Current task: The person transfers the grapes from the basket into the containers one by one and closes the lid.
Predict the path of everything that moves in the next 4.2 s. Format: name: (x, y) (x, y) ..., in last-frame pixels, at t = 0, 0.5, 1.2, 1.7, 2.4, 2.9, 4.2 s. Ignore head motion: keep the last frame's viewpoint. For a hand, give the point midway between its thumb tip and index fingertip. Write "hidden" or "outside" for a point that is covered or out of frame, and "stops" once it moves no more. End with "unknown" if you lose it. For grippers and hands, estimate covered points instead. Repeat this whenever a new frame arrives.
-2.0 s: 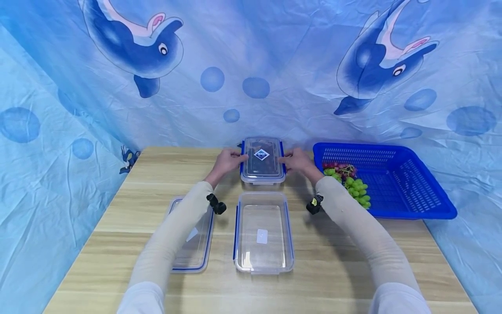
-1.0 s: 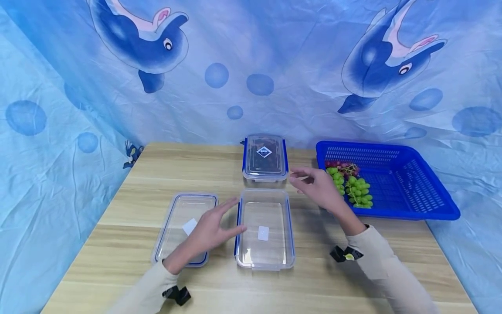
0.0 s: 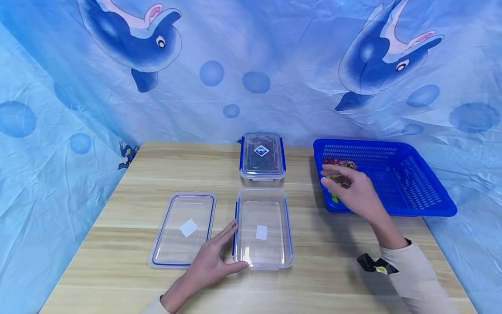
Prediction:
bunch of green grapes: (357, 190) (357, 190) (357, 190) (356, 191) (357, 190) (358, 189) (297, 194)
right hand: (318, 174) (348, 167) (358, 182) (353, 187) (356, 186) (359, 185) (297, 187)

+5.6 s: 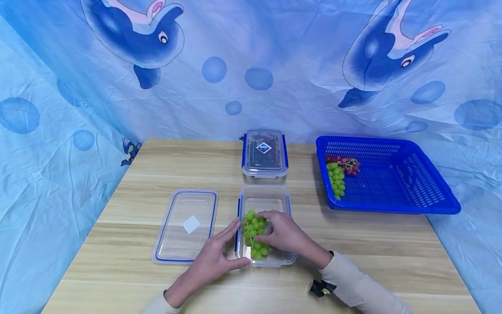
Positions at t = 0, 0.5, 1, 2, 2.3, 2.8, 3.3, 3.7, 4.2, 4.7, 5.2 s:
bunch of green grapes: (336, 180) (336, 180) (336, 180) (336, 180) (336, 180) (335, 179) (335, 179) (335, 179) (338, 177) (344, 170) (336, 171)
right hand: (250, 230) (260, 216) (309, 182) (335, 175) (332, 175) (332, 175) (334, 177) (332, 175) (337, 172) (345, 164) (339, 165)

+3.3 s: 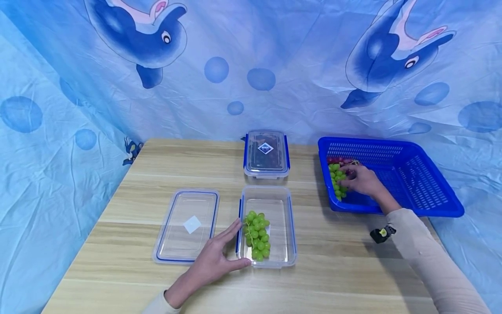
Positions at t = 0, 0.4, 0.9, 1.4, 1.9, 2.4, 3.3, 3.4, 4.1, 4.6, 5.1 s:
bunch of green grapes: (338, 181) (338, 181) (340, 178) (347, 171) (339, 172) (305, 197) (278, 226) (277, 229) (280, 232) stops
right hand: (336, 178) (334, 176) (339, 174) (347, 165) (341, 167) (306, 192) (275, 222) (274, 224) (274, 229) (279, 221) (319, 185)

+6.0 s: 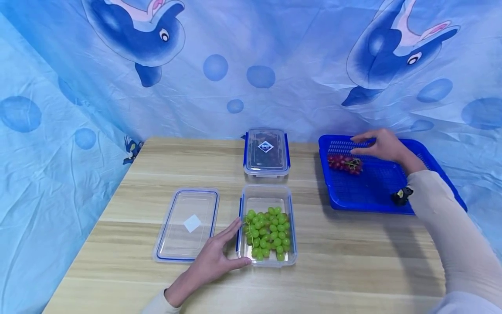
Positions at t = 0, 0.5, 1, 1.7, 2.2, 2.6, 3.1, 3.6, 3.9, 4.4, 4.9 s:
bunch of red grapes: (345, 164) (345, 164) (343, 164) (344, 165) (344, 166) (346, 161) (351, 151) (327, 156) (303, 169) (273, 186) (263, 196)
right hand: (350, 147) (341, 155) (339, 162) (342, 161) (342, 162) (348, 155) (357, 145) (333, 149) (308, 160) (276, 177) (264, 190)

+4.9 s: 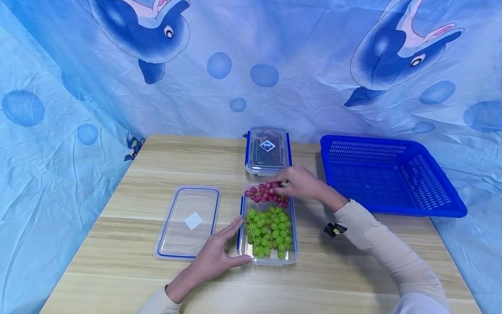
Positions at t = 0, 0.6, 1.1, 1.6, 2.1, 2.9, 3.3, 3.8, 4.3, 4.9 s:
bunch of red grapes: (267, 194) (268, 201) (264, 202) (265, 201) (260, 198) (270, 204) stops
left hand: (243, 241) (243, 241) (244, 241) (244, 241) (243, 240) (201, 207) (171, 201) (157, 210) (159, 216) (159, 215)
right hand: (266, 189) (264, 197) (264, 199) (260, 201) (258, 200) (251, 193) (223, 205) (211, 217) (209, 221) (208, 217)

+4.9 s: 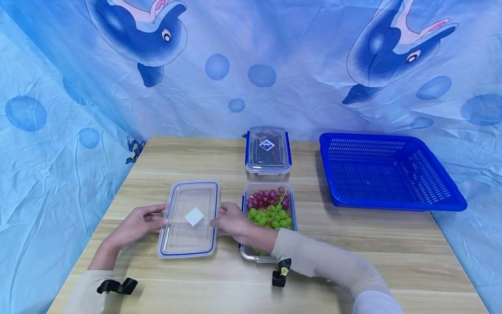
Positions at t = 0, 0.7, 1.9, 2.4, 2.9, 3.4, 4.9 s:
clear plastic lid with blue seal: (191, 219) (225, 188) (275, 156) (277, 178) (275, 189) (273, 194) (269, 219)
left hand: (160, 215) (192, 184) (242, 160) (240, 172) (243, 181) (243, 188) (241, 212)
right hand: (210, 216) (245, 186) (296, 161) (298, 174) (299, 177) (296, 185) (287, 208)

